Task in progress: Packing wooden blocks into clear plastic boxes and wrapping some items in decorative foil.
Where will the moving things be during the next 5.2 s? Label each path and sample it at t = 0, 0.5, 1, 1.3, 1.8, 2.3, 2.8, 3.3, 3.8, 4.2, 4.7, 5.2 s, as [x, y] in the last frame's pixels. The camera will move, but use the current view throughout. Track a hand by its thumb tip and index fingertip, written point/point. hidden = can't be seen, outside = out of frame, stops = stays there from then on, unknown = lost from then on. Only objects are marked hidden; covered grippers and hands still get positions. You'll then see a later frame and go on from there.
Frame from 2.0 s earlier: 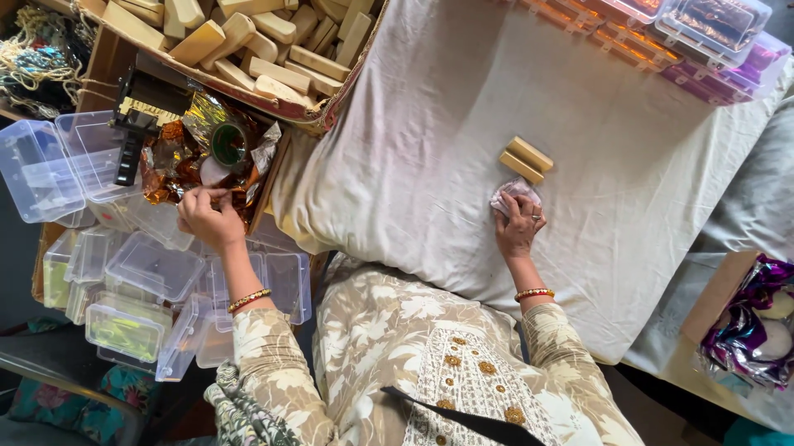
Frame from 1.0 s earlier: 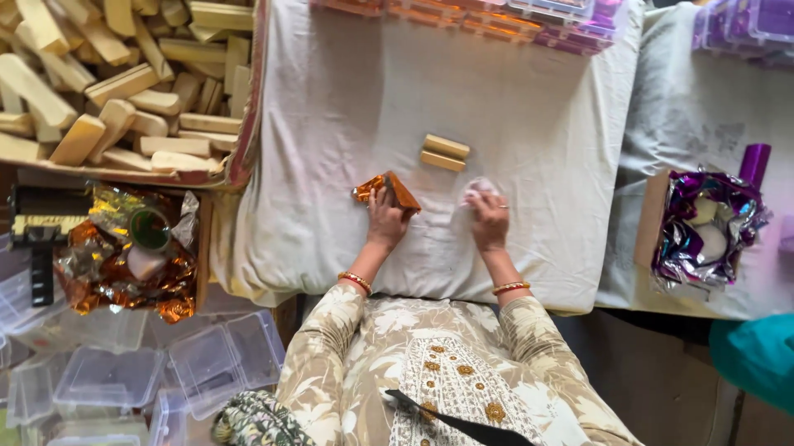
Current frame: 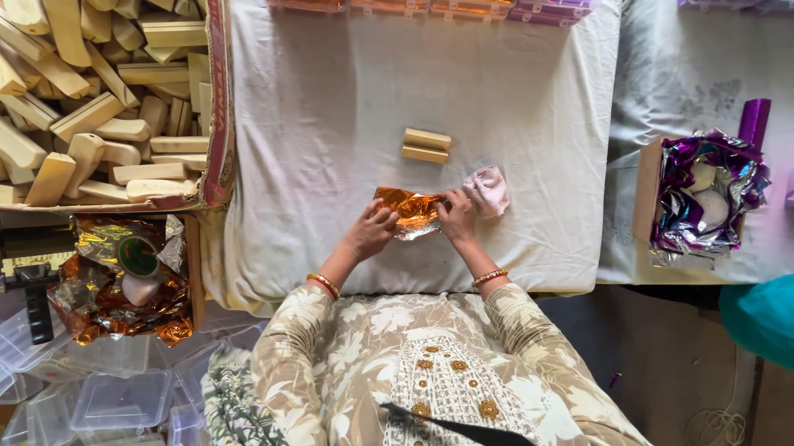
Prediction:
orange and silver foil sheet: [409, 211] [416, 213] [410, 199] [415, 202] [407, 185] stops
pair of wooden blocks: [426, 146] [426, 146] [426, 146] [426, 146] [426, 146] [426, 146] [413, 138] [418, 135] [420, 134] [420, 136] [436, 128] [420, 127]
left hand: [393, 232]/[393, 228] [405, 238]/[404, 231] [405, 222]/[416, 188] [400, 226]/[414, 188] [406, 204]/[410, 186] [400, 222]/[417, 179] [405, 204]/[419, 176] [402, 216]/[425, 173] [406, 211]/[428, 172] [406, 214]/[427, 174] [407, 208]/[428, 173] [416, 187]/[428, 169]
right hand: [435, 203]/[434, 196] [441, 189]/[443, 189] [430, 202]/[427, 195] [420, 213]/[418, 180] [425, 213]/[423, 177] [424, 201]/[427, 169] [423, 154]/[414, 125] [429, 150]/[422, 125] [432, 151]/[431, 124] [430, 151]/[426, 129] [436, 148]/[443, 120] [420, 148]/[421, 130]

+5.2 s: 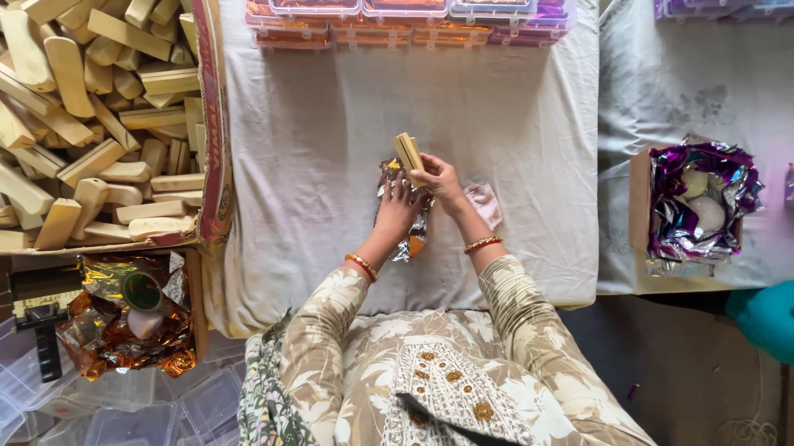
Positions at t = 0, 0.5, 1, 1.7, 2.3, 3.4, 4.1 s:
orange and silver foil sheet: [404, 211] [399, 209] [401, 182] [403, 190] [405, 197] [399, 208] [401, 194]
pair of wooden blocks: [408, 154] [406, 178] [415, 200] [411, 219] [408, 218] hidden [420, 216]
left hand: [413, 209]/[424, 192] [409, 247]/[422, 224] [417, 235]/[417, 195] [394, 228]/[392, 210] [387, 225]/[392, 204] [387, 226]/[387, 218] [406, 212]/[401, 182]
right hand: [412, 172]/[414, 155] [414, 193]/[415, 165] [422, 215]/[424, 187] [419, 230]/[415, 208] [423, 230]/[429, 210] [427, 225]/[432, 209] [426, 223]/[431, 205]

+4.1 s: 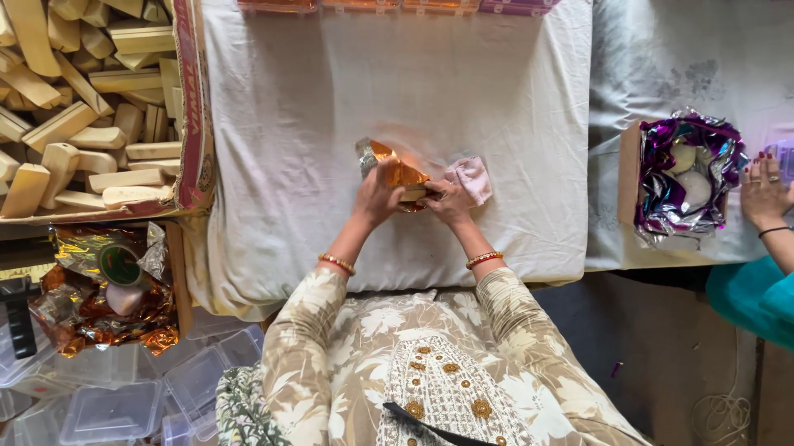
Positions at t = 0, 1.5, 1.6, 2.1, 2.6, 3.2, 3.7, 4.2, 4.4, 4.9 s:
left hand: [398, 190]/[394, 158] [396, 213]/[391, 196] [398, 208]/[394, 198] [394, 199]/[393, 199] [396, 196]/[393, 193] [393, 197]/[390, 196] [396, 199]/[390, 201] [396, 199]/[391, 200] [395, 198]/[391, 198] [394, 197]/[396, 191]
right hand: [419, 201]/[424, 183] [420, 198]/[421, 182] [419, 199]/[421, 183] [419, 200]/[420, 183] [407, 207]/[408, 185] [410, 211]/[409, 199] [422, 212]/[428, 208] [425, 204]/[430, 199] [416, 210]/[416, 207] [417, 203]/[415, 178]

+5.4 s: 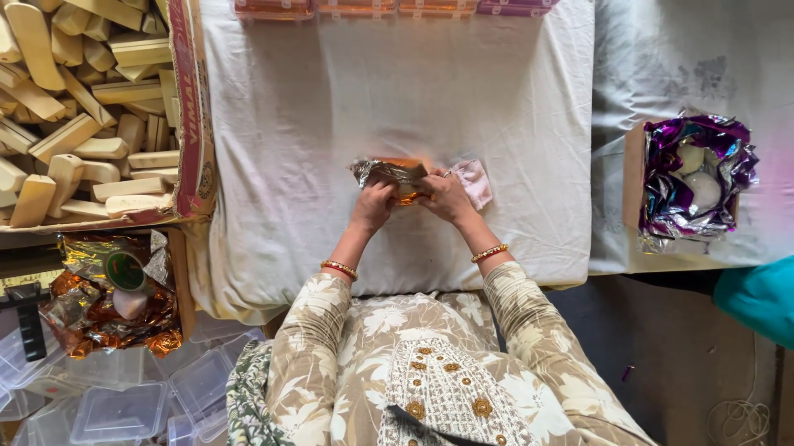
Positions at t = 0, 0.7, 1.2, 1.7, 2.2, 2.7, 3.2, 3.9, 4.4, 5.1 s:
orange and silver foil sheet: [392, 176] [401, 161] stops
left hand: [395, 200]/[397, 189] [394, 200]/[397, 194] [398, 196]/[396, 189] [401, 199]/[398, 191] [402, 196]/[399, 185] [400, 198]/[396, 188] [390, 197]/[393, 178] [395, 196]/[386, 180] [393, 182]/[386, 174] [396, 186]/[395, 172]
right hand: [417, 203]/[416, 184] [426, 167]/[433, 144] [433, 167]/[443, 146] [415, 206]/[411, 196] [414, 205]/[409, 196] [420, 200]/[409, 187] [416, 197]/[411, 182] [419, 196]/[415, 181] [417, 189]/[416, 171] [418, 186]/[418, 171]

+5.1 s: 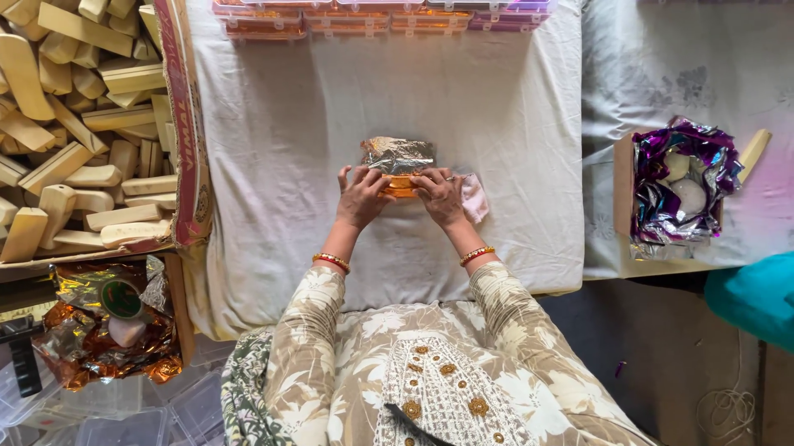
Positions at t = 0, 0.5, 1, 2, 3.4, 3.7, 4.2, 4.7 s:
orange and silver foil sheet: [398, 167] [401, 172] [398, 169] [395, 171] [400, 181] [402, 181] [405, 183] [403, 177]
left hand: [389, 194]/[388, 181] [377, 191]/[388, 173] [368, 188]/[358, 186] [385, 189]/[397, 180] [375, 203]/[382, 193] [386, 188]/[399, 178] [389, 183]/[393, 183] [388, 176]/[390, 177]
right hand: [411, 193]/[411, 179] [410, 199]/[415, 176] [412, 198]/[415, 176] [410, 163]/[413, 127] [411, 194]/[407, 190] [408, 192]/[408, 191] [412, 191]/[415, 190] [415, 176]/[415, 177]

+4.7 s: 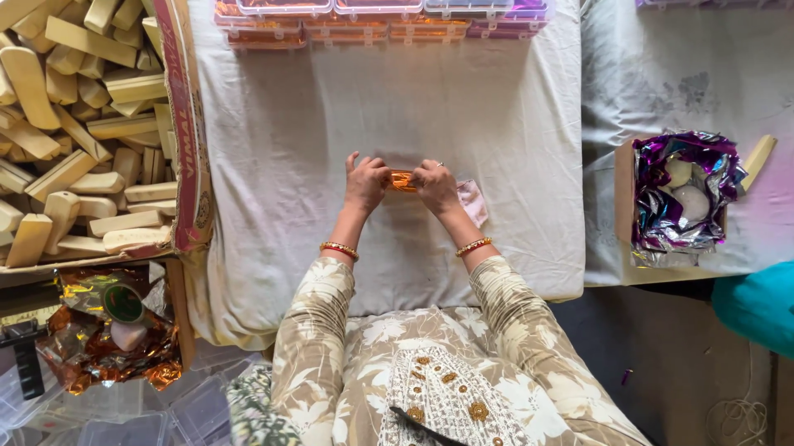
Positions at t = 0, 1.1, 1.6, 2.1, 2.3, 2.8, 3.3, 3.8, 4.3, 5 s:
orange and silver foil sheet: [401, 181] [397, 165] [400, 161] [401, 160] [401, 161] [401, 146] [402, 138] [400, 135] stops
left hand: [386, 180]/[388, 181] [382, 157]/[385, 158] [385, 169]/[388, 159] [383, 161]/[388, 148] [385, 173]/[387, 149] [386, 153]/[385, 138] [386, 138]/[384, 130] [386, 133]/[383, 129] [385, 135]/[383, 128] [349, 215]/[348, 221]
right hand: [413, 179]/[413, 180] [412, 169]/[411, 163] [413, 160]/[415, 159] [419, 173]/[415, 148] [422, 168]/[414, 146] [419, 152]/[413, 135] [419, 138]/[420, 124] [416, 130]/[416, 123] [416, 131]/[418, 117] [434, 205]/[441, 180]

